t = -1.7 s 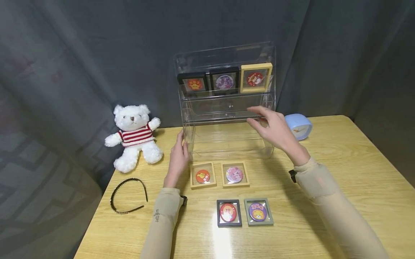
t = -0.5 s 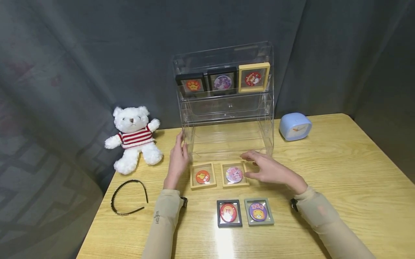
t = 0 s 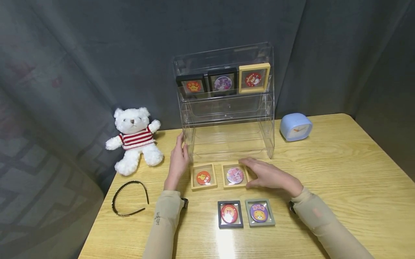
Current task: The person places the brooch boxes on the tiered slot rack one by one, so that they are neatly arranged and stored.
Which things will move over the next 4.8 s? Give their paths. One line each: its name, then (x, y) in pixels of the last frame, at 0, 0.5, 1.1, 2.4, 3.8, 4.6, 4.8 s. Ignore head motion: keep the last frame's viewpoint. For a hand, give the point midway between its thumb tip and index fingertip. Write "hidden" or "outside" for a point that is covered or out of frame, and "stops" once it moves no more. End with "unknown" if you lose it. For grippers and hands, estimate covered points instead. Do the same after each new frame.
yellow brooch box with pink badge: (235, 176) (236, 175) (236, 176) (241, 170) (250, 143) (261, 108) (263, 100)
right hand: (245, 175) (245, 175) (245, 177) (251, 161) (263, 136) (278, 98) (279, 89)

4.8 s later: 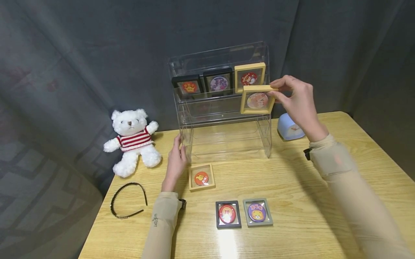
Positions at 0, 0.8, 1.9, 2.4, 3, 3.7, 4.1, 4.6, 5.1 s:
yellow brooch box with pink badge: (258, 100) (253, 89) (250, 102) stops
right hand: (275, 88) (267, 78) (262, 91) (263, 91) (265, 92) (258, 93) (247, 100) (222, 136) (209, 169)

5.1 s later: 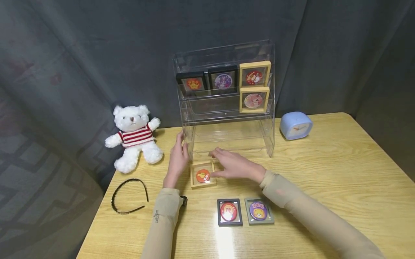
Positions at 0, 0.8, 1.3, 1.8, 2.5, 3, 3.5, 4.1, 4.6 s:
yellow brooch box with orange badge: (204, 176) (203, 175) (204, 176) (206, 176) (211, 178) (212, 177) (212, 156) (215, 123) (218, 106)
right hand: (211, 166) (213, 174) (213, 176) (213, 175) (214, 171) (216, 165) (218, 144) (224, 112) (230, 95)

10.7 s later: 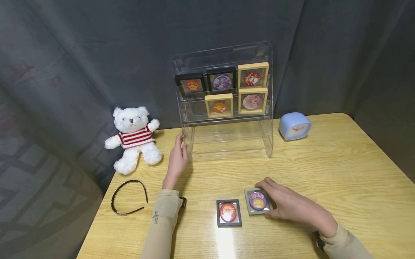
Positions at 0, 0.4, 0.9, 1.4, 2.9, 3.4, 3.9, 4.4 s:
gray-green brooch box with purple badge: (258, 201) (256, 194) (254, 185) (254, 166) (256, 115) (256, 118) (254, 124) (253, 125)
right hand: (264, 205) (262, 198) (261, 185) (264, 163) (267, 110) (266, 115) (263, 121) (265, 121)

